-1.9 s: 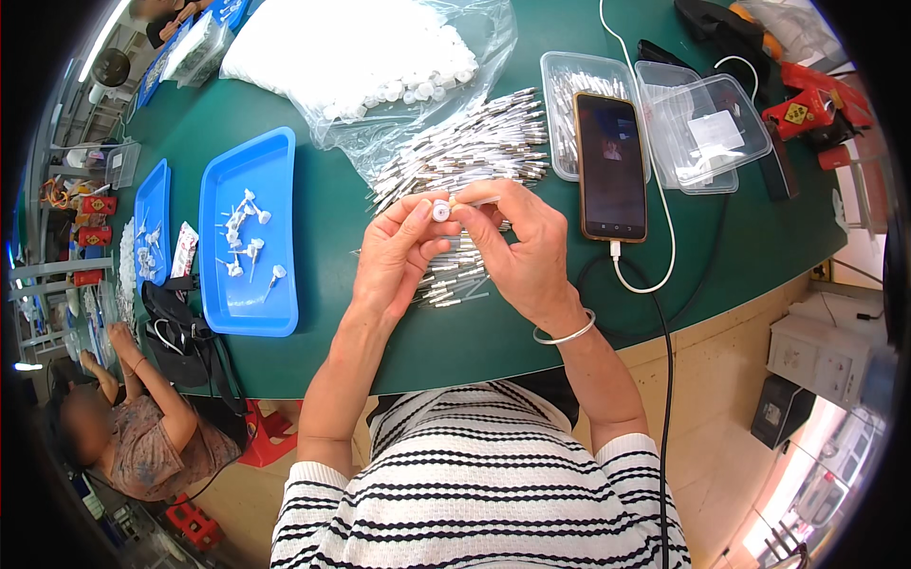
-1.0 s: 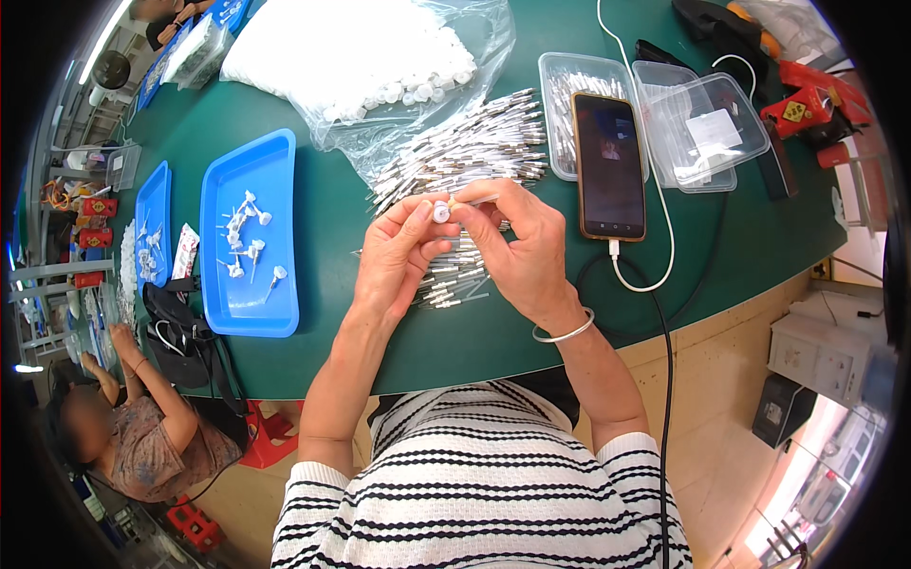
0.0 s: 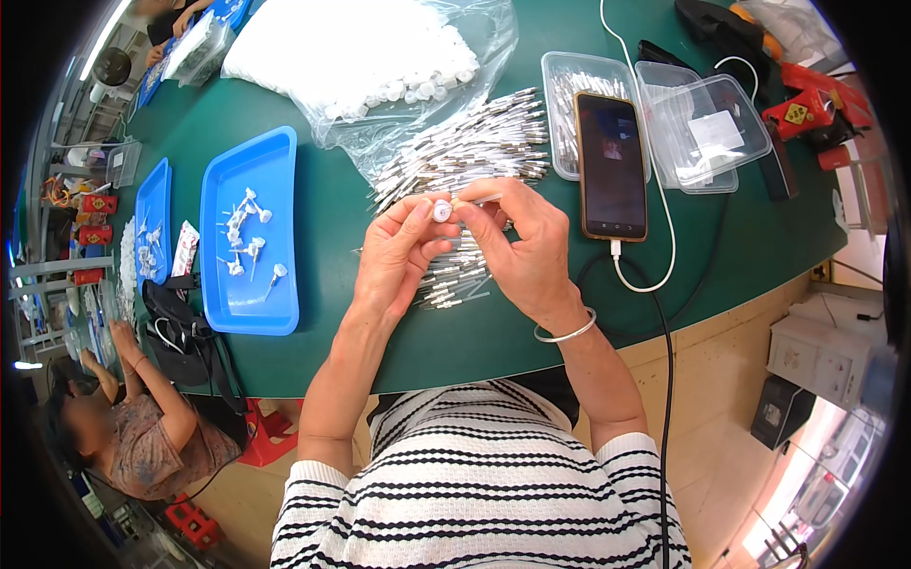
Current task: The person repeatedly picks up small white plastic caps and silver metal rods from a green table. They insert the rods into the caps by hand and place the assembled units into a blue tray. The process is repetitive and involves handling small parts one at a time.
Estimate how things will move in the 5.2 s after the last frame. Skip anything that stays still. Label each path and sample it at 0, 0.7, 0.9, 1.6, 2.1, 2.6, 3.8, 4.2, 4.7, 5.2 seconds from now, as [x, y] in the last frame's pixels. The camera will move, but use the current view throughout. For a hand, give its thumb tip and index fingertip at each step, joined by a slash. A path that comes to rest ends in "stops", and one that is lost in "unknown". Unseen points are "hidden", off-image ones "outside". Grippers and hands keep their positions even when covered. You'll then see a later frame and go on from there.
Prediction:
thin silver rod: [474, 201] [474, 201] [474, 200] [472, 202] [471, 203] [470, 203] [452, 212] [452, 213] [450, 217] [448, 221]
left hand: [421, 202]/[445, 196] [422, 202]/[444, 198] [422, 202]/[444, 198] [421, 202]/[443, 199] [421, 202]/[444, 200] [421, 202]/[444, 200] [433, 217]/[429, 186] [433, 224]/[433, 195] [426, 224]/[429, 201] [431, 228]/[435, 209]
right hand: [461, 209]/[466, 198] [457, 210]/[465, 199] [459, 208]/[467, 198] [457, 212]/[462, 202] [459, 211]/[464, 201] [459, 213]/[464, 202] [461, 220]/[460, 209] [461, 221]/[469, 216] [455, 225]/[466, 219] [450, 223]/[459, 227]

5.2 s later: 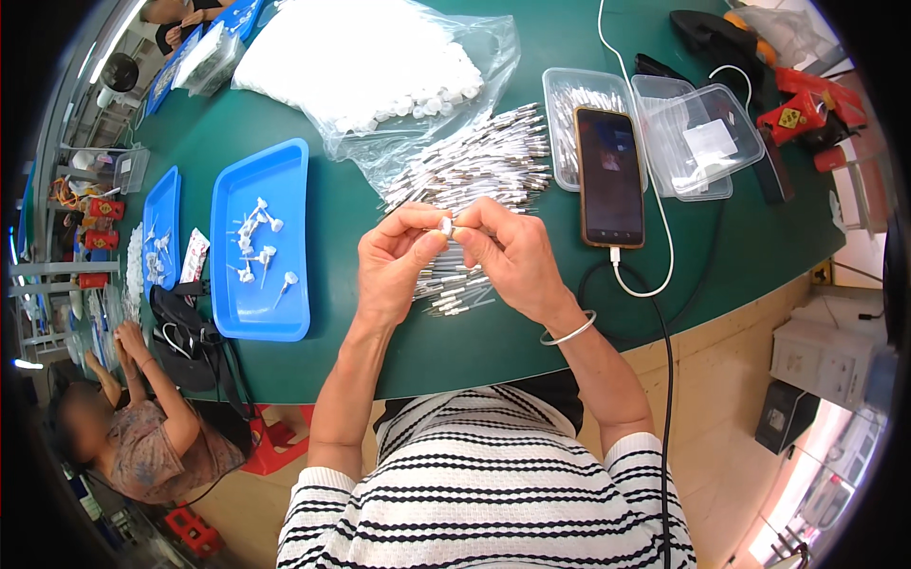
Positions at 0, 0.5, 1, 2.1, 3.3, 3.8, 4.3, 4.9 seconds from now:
left hand: [439, 237]/[443, 220] [444, 243]/[442, 219] [447, 239]/[442, 209] [415, 220]/[425, 226] [429, 225]/[425, 234] [429, 224]/[425, 235] [429, 226]/[424, 233] [430, 224]/[425, 227]
right hand: [458, 232]/[466, 236] [460, 233]/[456, 239] [462, 226]/[453, 224] [457, 231]/[459, 219] [454, 239]/[454, 227] [454, 240]/[454, 225] [455, 232]/[454, 216] [456, 231]/[454, 213]

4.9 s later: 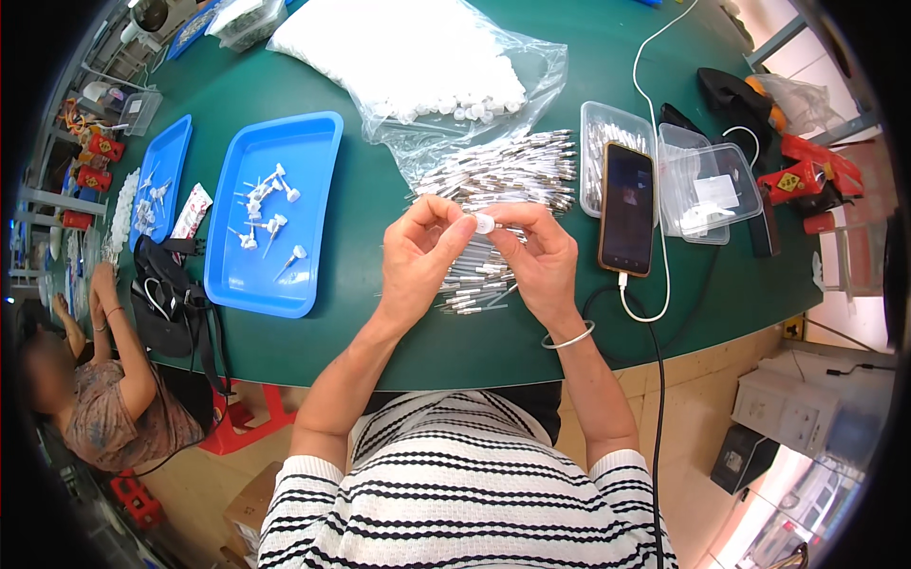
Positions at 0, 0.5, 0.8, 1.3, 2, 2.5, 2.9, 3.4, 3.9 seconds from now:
white plastic cap: [483, 223] [483, 224] [485, 225] [480, 226] [360, 216] [291, 213] stops
thin silver rod: hidden hidden hidden hidden [504, 290] [541, 297] [513, 185] [508, 184] [518, 188]
left hand: [468, 222]/[462, 224] [469, 224]/[466, 224] [470, 223]/[470, 227] [464, 214]/[472, 231] [314, 231]/[298, 216] [473, 281]/[475, 222] [473, 115]/[464, 107] [471, 205]/[474, 192] [462, 214]/[470, 194]
right hand: [491, 233]/[493, 216] [493, 234]/[495, 219] [494, 235]/[495, 218] [486, 239]/[487, 222] [539, 294]/[533, 287] [563, 306]/[566, 304] [515, 203]/[508, 178] [509, 191]/[502, 184] [515, 197]/[507, 189]

